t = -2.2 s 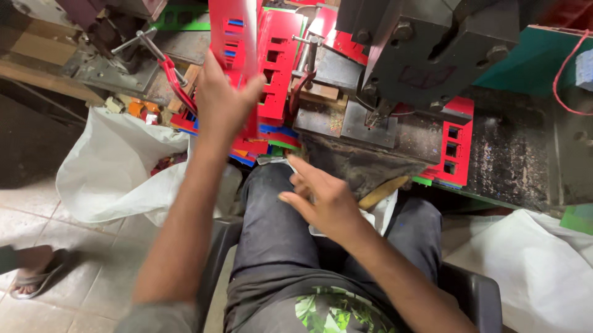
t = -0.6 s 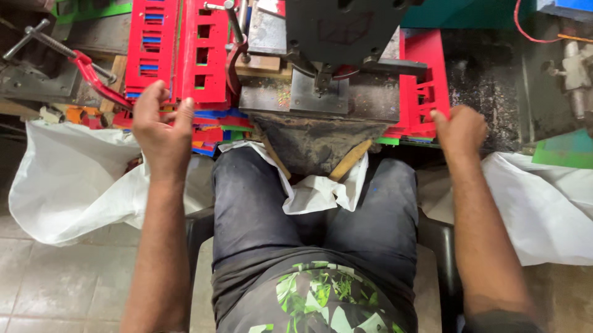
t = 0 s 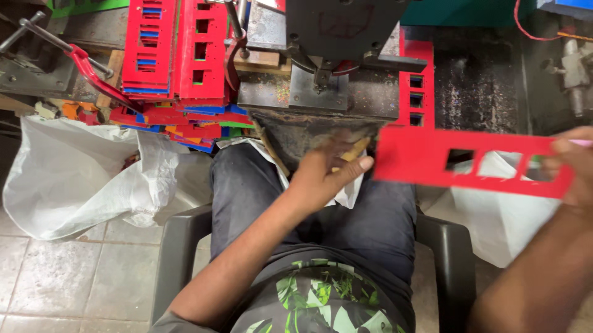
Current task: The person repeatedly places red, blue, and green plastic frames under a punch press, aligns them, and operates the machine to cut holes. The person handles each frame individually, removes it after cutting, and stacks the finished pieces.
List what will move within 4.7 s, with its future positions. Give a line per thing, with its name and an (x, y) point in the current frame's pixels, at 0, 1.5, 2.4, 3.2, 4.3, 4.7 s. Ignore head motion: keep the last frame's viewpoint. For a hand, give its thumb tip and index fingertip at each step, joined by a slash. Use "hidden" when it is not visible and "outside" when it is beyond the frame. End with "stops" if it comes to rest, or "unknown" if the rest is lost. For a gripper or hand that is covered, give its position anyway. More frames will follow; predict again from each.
red plastic frame with cutouts: (474, 162) (399, 94) (349, 85) stops
left hand: (365, 164)/(349, 138) (328, 136)/(329, 94) (276, 125)/(278, 91) stops
right hand: (552, 141)/(552, 147) (444, 122)/(452, 103) (389, 111)/(401, 95) (393, 108)/(423, 79) (395, 110)/(447, 80) (391, 111)/(446, 80)

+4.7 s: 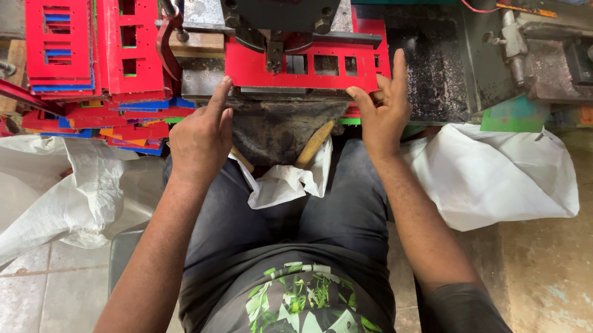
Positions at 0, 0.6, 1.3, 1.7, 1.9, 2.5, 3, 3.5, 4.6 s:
red plastic frame with cutouts: (302, 64) (301, 64) (302, 65) (302, 62) (304, 61) (305, 61) (307, 61) (277, 142) outside
left hand: (229, 114)/(225, 76) (231, 114)/(226, 77) (229, 113)/(226, 76) (231, 110)/(226, 75) (230, 105)/(227, 75) (231, 64)/(232, 91) (234, 62)/(238, 87) (189, 127)/(193, 148) (94, 3)/outside
right hand: (350, 89)/(402, 52) (349, 91)/(383, 55) (348, 90)/(359, 71) (351, 89)/(358, 69) (352, 86)/(360, 67) (353, 86)/(360, 68) (354, 87)/(359, 69) (349, 150)/(345, 120) (348, 122)/(346, 107)

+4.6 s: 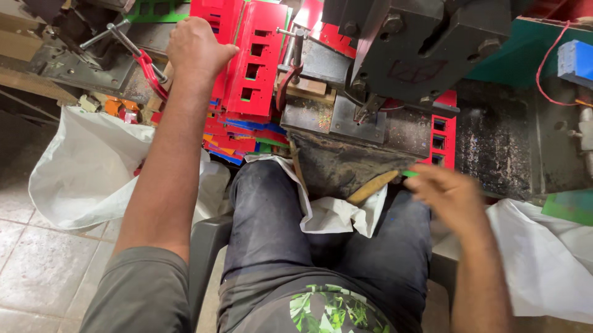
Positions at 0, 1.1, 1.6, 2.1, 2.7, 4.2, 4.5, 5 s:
red plastic frame with cutouts: (215, 37) (206, 55) stops
red plastic frame with cutouts: (442, 131) (513, 152) (471, 202) (442, 166) (437, 136) (390, 123) (386, 122) (384, 122)
left hand: (232, 47)/(199, 32) (344, 163)/(341, 150) (417, 184)/(419, 189) (399, 143)/(403, 150) (373, 168)/(377, 130) (322, 156)/(332, 124) (316, 155)/(327, 124) (316, 152)/(328, 125)
right hand: (415, 179)/(414, 165) (565, 155)/(565, 158) (549, 199)/(564, 183) (493, 204)/(496, 184) (478, 164)/(502, 141) (430, 153)/(451, 135) (426, 151)/(447, 134) (425, 152)/(445, 135)

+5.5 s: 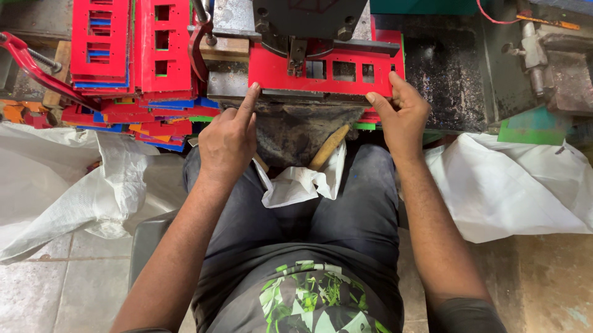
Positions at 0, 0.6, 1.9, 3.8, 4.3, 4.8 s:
red plastic frame with cutouts: (321, 70) (324, 70) (326, 70) (297, 60) (296, 59) (323, 140)
left hand: (253, 117)/(255, 82) (255, 118)/(255, 83) (262, 129)/(251, 86) (266, 102)/(244, 64) (266, 101)/(249, 65) (241, 145)/(233, 140)

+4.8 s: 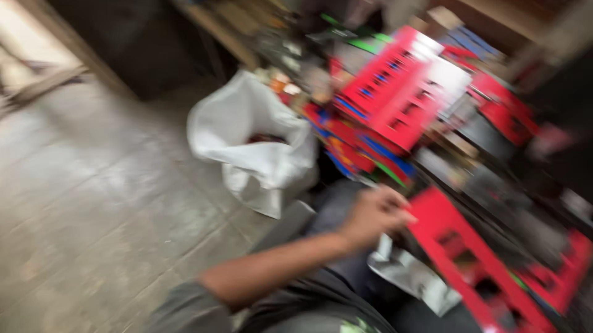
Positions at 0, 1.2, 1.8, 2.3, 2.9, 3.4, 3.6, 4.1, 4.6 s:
red plastic frame with cutouts: (473, 266) (425, 103) (416, 114) stops
red plastic frame with cutouts: (562, 273) (562, 273) (562, 273) (562, 273) outside outside outside (592, 278) (577, 256)
left hand: (413, 217)/(405, 208) (371, 114)/(371, 107) (371, 136)/(370, 126) (369, 144)/(371, 137) (389, 158)/(389, 154) (531, 292)/(532, 301) (522, 263)/(525, 274) (515, 238)/(506, 218) (493, 244)/(513, 224)
right hand: (510, 312)/(499, 298) (403, 144)/(394, 150) (392, 170)/(419, 134) outside outside outside outside outside outside

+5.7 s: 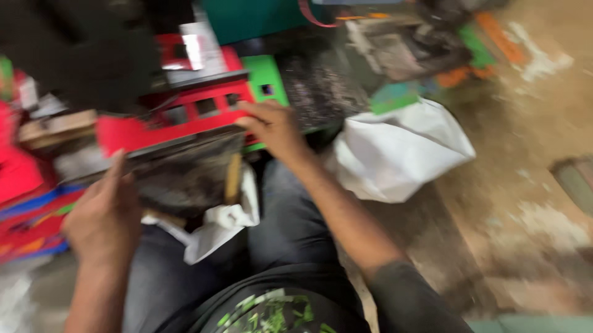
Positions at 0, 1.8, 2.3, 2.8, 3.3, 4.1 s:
red plastic frame with cutouts: (176, 117) (247, 97) (246, 96) (181, 113) stops

